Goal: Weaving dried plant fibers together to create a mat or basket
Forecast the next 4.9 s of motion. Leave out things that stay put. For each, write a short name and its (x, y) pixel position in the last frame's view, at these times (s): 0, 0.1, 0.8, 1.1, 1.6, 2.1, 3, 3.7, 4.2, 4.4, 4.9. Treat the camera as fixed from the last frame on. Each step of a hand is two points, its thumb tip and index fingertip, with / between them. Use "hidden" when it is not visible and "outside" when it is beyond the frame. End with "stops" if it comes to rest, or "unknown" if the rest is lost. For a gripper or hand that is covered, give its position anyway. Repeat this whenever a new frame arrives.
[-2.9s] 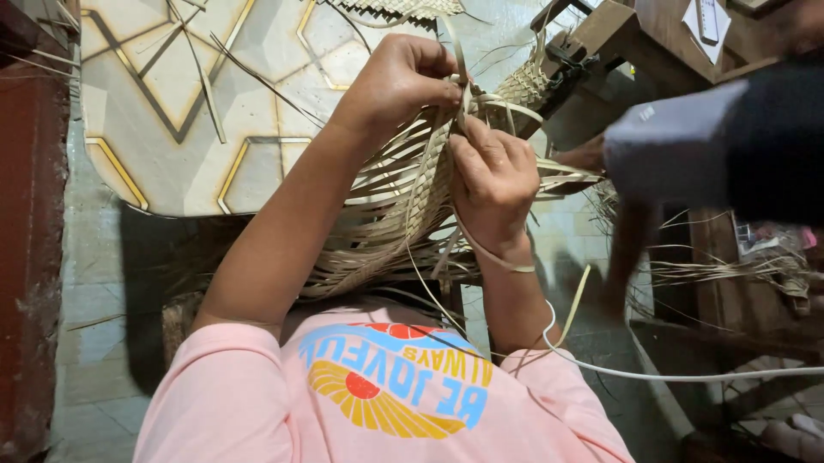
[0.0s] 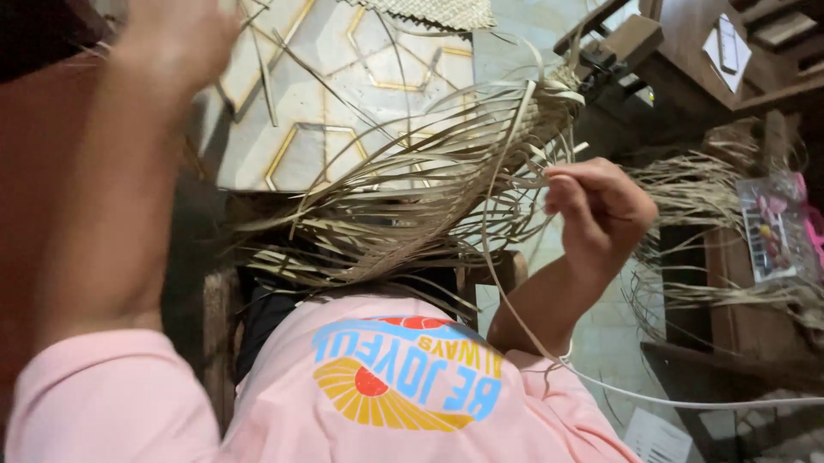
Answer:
partly woven fiber strip with loose ends: (444, 193) (444, 193) (444, 193) (444, 193) (444, 193) (461, 190) (462, 186) (455, 196) (469, 195) (468, 196) (466, 200)
left hand: (206, 65)/(221, 62) (218, 55)/(228, 45) (403, 112)/(401, 115) (44, 150)/(50, 157) (246, 145)/(247, 113) (530, 64)/(522, 89) (537, 71)/(540, 83) (557, 81)/(553, 95) (546, 102)/(557, 96) (550, 101)/(558, 97) (555, 98)/(560, 94)
right hand: (564, 178)/(559, 170) (586, 181)/(577, 176) (559, 231)/(554, 230) (575, 228)/(573, 225) (614, 177)/(609, 187) (541, 83)/(534, 84) (547, 54)/(546, 49) (528, 123)/(534, 114) (579, 96)/(590, 93) (561, 100)/(573, 63) (584, 44)/(587, 32)

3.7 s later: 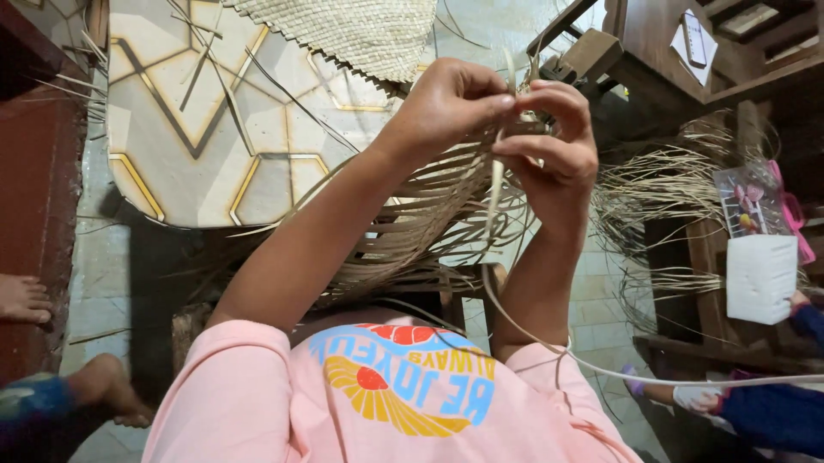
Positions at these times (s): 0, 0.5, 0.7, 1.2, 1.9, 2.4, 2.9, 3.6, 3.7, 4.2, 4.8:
partly woven fiber strip with loose ends: (431, 219) (446, 216) (445, 218) (443, 222) (450, 224) (440, 221) (435, 222) (442, 205) (443, 204) (436, 209) (443, 199)
left hand: (519, 108)/(517, 121) (510, 128)/(522, 120) (515, 127)/(522, 122) (519, 123)/(524, 118) (528, 130)/(517, 134) (512, 123)/(505, 120) (506, 116)/(503, 122) (520, 116)/(522, 114) (516, 114)/(518, 112) (513, 111)/(512, 116) (518, 103)/(526, 114)
right hand: (493, 152)/(498, 144) (541, 123)/(552, 119) (523, 130)/(532, 92) (542, 72)/(544, 60) (505, 68)/(520, 62) (516, 57)/(521, 57) (485, 114)/(498, 91) (520, 122)/(527, 108) (527, 113)/(535, 110) (537, 58)/(550, 49) (602, 74)/(592, 70)

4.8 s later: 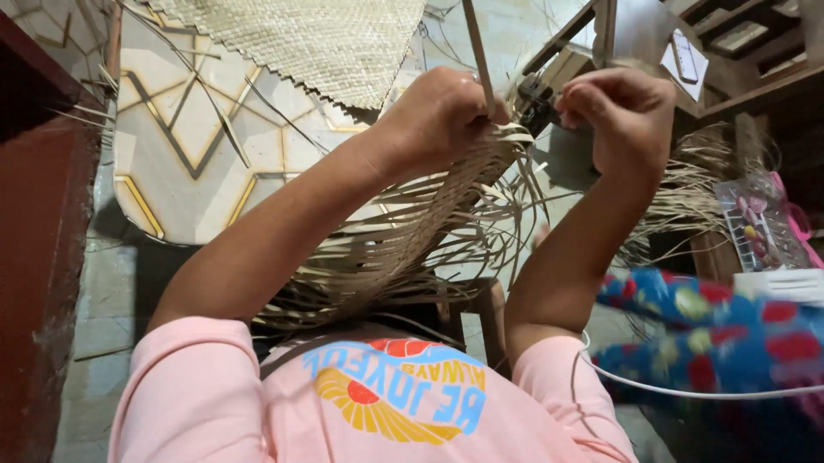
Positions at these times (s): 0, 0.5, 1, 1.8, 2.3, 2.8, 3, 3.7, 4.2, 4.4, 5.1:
partly woven fiber strip with loose ends: (435, 212) (439, 208) (432, 204) (419, 218) (409, 199) (351, 212) (341, 203) (328, 193) (343, 204) (324, 246) (322, 250)
wooden weaving frame: (551, 87) (551, 87) (551, 87) (483, 172) (457, 183) (408, 217) (399, 205) (379, 256) (371, 289) (362, 309) (356, 341)
left hand: (499, 118)/(507, 128) (502, 123)/(512, 123) (484, 101)/(484, 109) (478, 125)/(472, 134) (345, 348)/(360, 254) (170, 300)/(107, 270) (239, 391)/(252, 379) (331, 400)/(307, 343) (350, 408)/(324, 372) (352, 407)/(326, 380) (315, 299)/(305, 287)
right hand: (577, 88)/(567, 85) (513, 65)/(504, 57) (557, 91)/(560, 77) (446, 248)/(460, 236) (419, 255)/(414, 240) (403, 212)/(407, 209) (409, 207)/(421, 207) (416, 171)/(411, 165) (407, 204)/(407, 188) (439, 259)/(442, 241) (363, 309)/(355, 302)

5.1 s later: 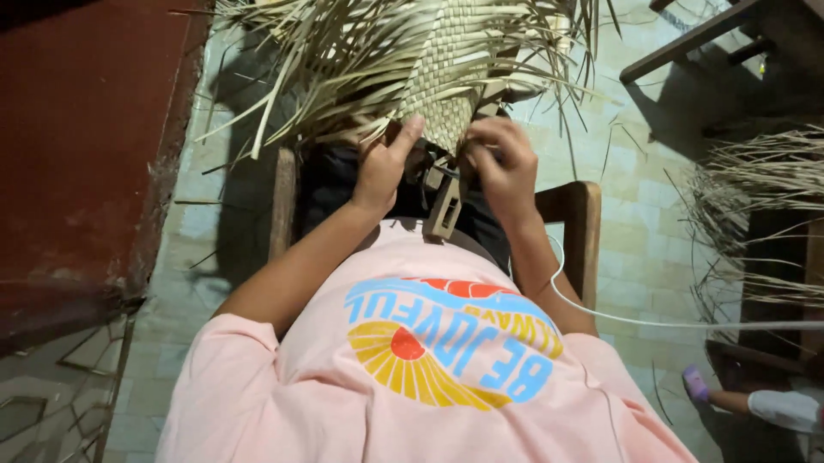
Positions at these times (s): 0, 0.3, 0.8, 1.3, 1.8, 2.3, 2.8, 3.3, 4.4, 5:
wooden weaving frame: (458, 174) (465, 163) (469, 166) (469, 159) (469, 160) (471, 159) (475, 155) (475, 152) stops
left hand: (426, 123)/(416, 113) (412, 121)/(413, 115) (391, 150)/(400, 147) (406, 116)/(410, 113) (433, 121)/(428, 120) (428, 119)/(424, 119) (400, 107)/(397, 96) (421, 112)/(418, 124) (411, 100)/(414, 95) (415, 99)/(415, 108)
right hand: (474, 140)/(469, 126) (489, 101)/(481, 84) (461, 99)/(466, 104) (487, 97)/(488, 106) (464, 97)/(470, 98) (485, 93)/(496, 105) (488, 85)/(484, 91) (480, 84)/(478, 89) (495, 86)/(504, 70) (482, 77)/(480, 85)

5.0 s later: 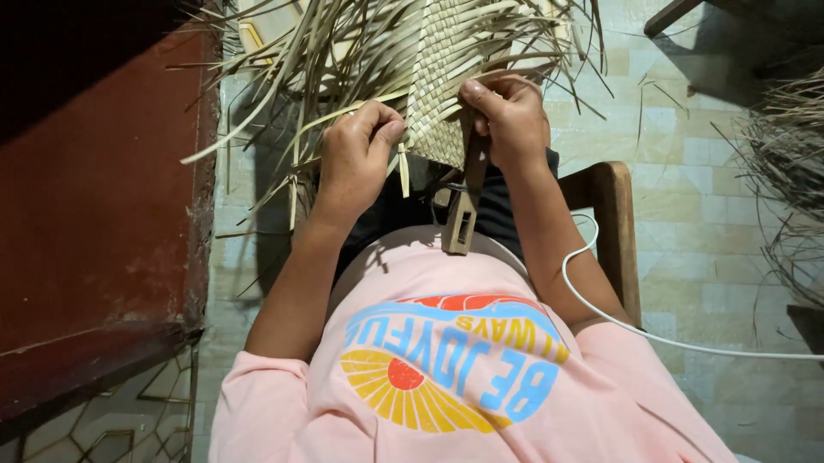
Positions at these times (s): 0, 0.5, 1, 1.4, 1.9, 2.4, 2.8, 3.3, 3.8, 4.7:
partly woven fiber strip with loose ends: (438, 75) (446, 74) (446, 69) (444, 70) (452, 71) (451, 66) (455, 68) (450, 67) (441, 65) (458, 67)
wooden weaving frame: (475, 157) (477, 157) (477, 154) (477, 152) (478, 155) (479, 151) (479, 153) (479, 154) (475, 152) (495, 159)
left hand: (396, 124)/(397, 133) (395, 135)/(402, 128) (403, 112)/(411, 99) (400, 116)/(406, 122) (408, 119)/(411, 126) (404, 104)/(404, 93) (412, 112)/(414, 112) (396, 120)/(400, 124) (354, 109)/(358, 90) (431, 116)/(432, 102)
right hand: (465, 84)/(465, 92) (482, 77)/(491, 92) (482, 75)/(494, 96) (485, 78)/(492, 76) (479, 77)/(480, 90) (485, 71)/(499, 91) (486, 66)/(491, 79) (487, 64)/(493, 89) (477, 68)/(480, 62) (491, 58)/(496, 73)

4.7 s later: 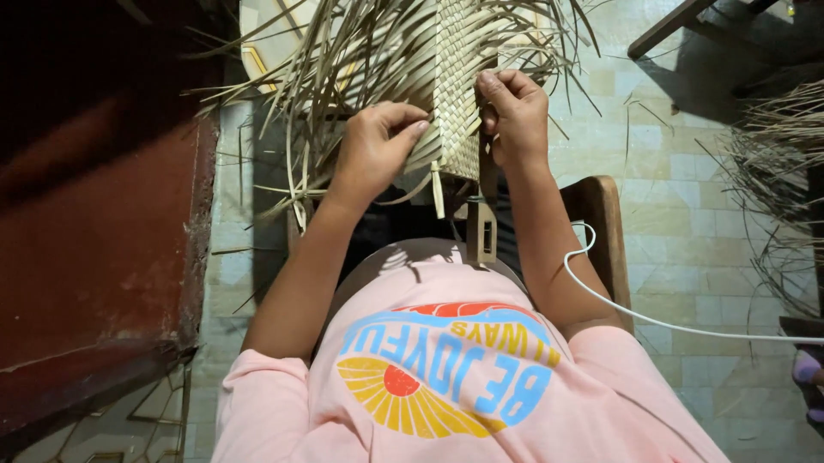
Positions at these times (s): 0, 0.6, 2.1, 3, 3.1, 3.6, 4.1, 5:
left hand: (426, 129)/(427, 117) (428, 162)/(431, 162) (408, 141)/(414, 131) (403, 127)/(413, 118) (414, 128)/(416, 114) (401, 134)/(401, 145) (414, 118)/(414, 113) (405, 109)/(401, 115)
right hand: (482, 76)/(487, 89) (477, 90)/(482, 103) (481, 89)/(485, 87) (474, 76)/(487, 79) (469, 80)/(474, 80) (476, 68)/(479, 73) (470, 65)/(479, 72) (464, 55)/(469, 62)

